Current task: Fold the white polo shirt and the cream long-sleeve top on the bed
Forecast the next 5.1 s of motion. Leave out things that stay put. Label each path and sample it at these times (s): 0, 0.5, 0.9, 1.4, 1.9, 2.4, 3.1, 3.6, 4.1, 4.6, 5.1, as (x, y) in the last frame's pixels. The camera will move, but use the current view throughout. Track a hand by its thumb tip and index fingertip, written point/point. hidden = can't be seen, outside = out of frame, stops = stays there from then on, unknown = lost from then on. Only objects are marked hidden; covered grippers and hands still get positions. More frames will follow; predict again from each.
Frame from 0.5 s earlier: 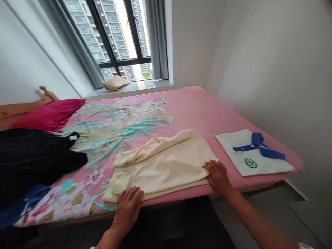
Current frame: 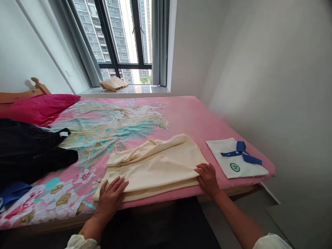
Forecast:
cream long-sleeve top: (155, 169) (154, 168) (155, 167) (157, 166) (160, 163) (165, 158) (159, 166) (155, 170) (159, 165) (163, 159) (161, 161)
left hand: (121, 191)/(128, 184) (130, 194)/(133, 184) (150, 189)/(155, 180) (148, 187)/(150, 178) (165, 166)/(169, 159) (170, 156)/(173, 156) (143, 181)/(143, 170) (126, 180)/(128, 171) (144, 152)/(147, 150) (160, 143)/(163, 144) (164, 162)/(169, 155)
right hand: (200, 174)/(195, 171) (199, 178)/(195, 175) (198, 180)/(192, 177) (212, 179)/(209, 169) (217, 178)/(211, 170) (218, 175)/(213, 169) (176, 175)/(173, 168) (166, 154)/(163, 154) (179, 133)/(179, 133) (188, 138)/(183, 134) (195, 141)/(194, 143)

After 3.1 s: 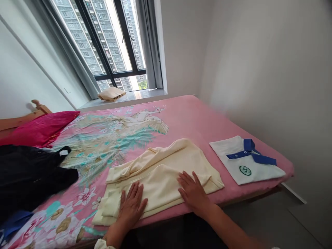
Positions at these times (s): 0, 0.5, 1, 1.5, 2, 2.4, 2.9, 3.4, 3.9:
cream long-sleeve top: (160, 180) (156, 184) (160, 177) (164, 170) (162, 173) (161, 173) (161, 176) (162, 184) (160, 184)
left hand: (145, 199)/(144, 186) (127, 199)/(128, 188) (142, 166)/(146, 163) (159, 154)/(163, 154) (165, 175)/(170, 166) (167, 166)/(172, 161) (171, 177)/(176, 167) (126, 189)/(126, 175) (118, 178)/(118, 172)
right hand: (179, 190)/(174, 181) (166, 165)/(164, 165) (179, 139)/(180, 138) (189, 144)/(184, 139) (197, 146)/(196, 148) (194, 144)/(194, 151) (196, 146)/(196, 149) (179, 175)/(168, 170) (178, 169)/(173, 166)

